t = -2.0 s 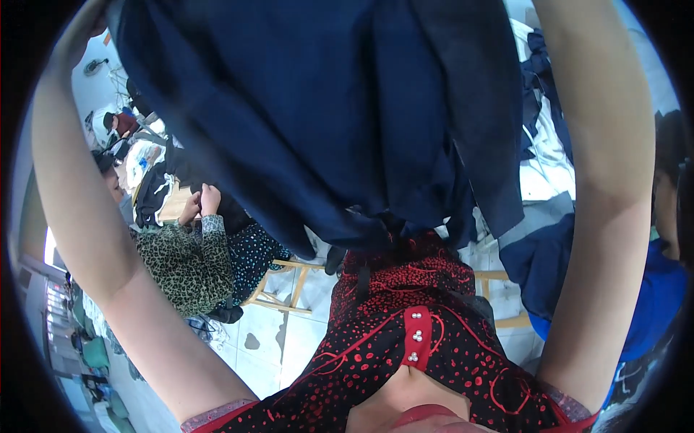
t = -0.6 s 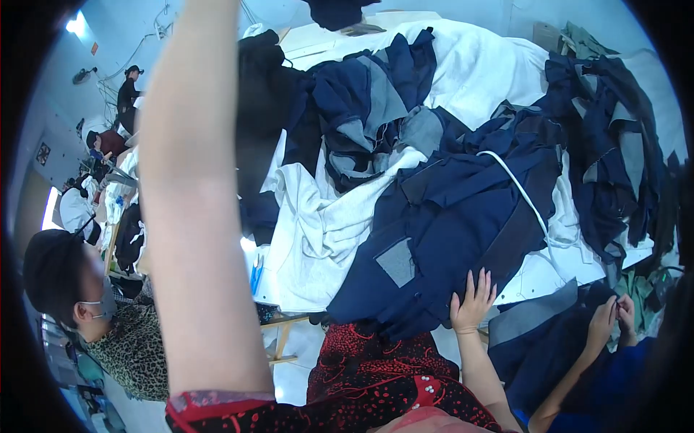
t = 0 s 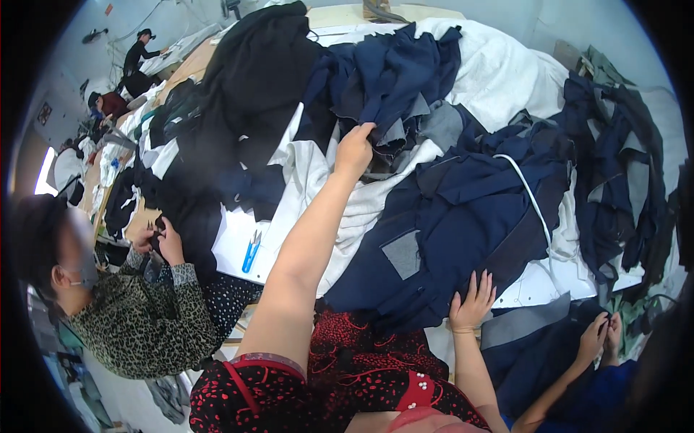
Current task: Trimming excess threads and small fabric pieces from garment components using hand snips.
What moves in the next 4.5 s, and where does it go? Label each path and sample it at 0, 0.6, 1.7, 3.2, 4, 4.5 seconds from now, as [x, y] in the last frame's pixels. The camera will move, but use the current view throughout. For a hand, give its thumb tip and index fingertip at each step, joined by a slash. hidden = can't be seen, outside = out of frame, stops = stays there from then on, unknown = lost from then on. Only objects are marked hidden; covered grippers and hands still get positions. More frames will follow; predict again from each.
navy jacket with gray panels: [455, 231] [455, 231] [452, 224] [428, 289] [428, 362] [408, 266]
blue thread snips: [252, 252] [257, 242] [230, 257] [304, 361] [364, 397] [162, 340]
left hand: [365, 142]/[375, 132] [265, 253]/[253, 239] [239, 248]/[246, 254] [321, 366]/[320, 356] [382, 389]/[399, 378] [233, 254]/[218, 205]
right hand: [460, 291]/[477, 272] [459, 282]/[476, 264] [485, 248]/[518, 233] [402, 310]/[402, 292] [463, 358]/[453, 356] [537, 138]/[532, 121]

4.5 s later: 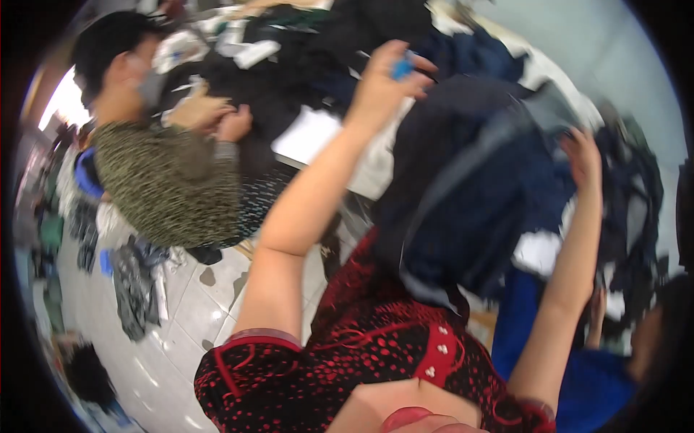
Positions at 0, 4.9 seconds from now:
navy jacket with gray panels: [477, 184] [488, 197]
blue thread snips: [402, 67] [415, 244]
left hand: [422, 81]/[415, 55] [415, 250]/[414, 249]

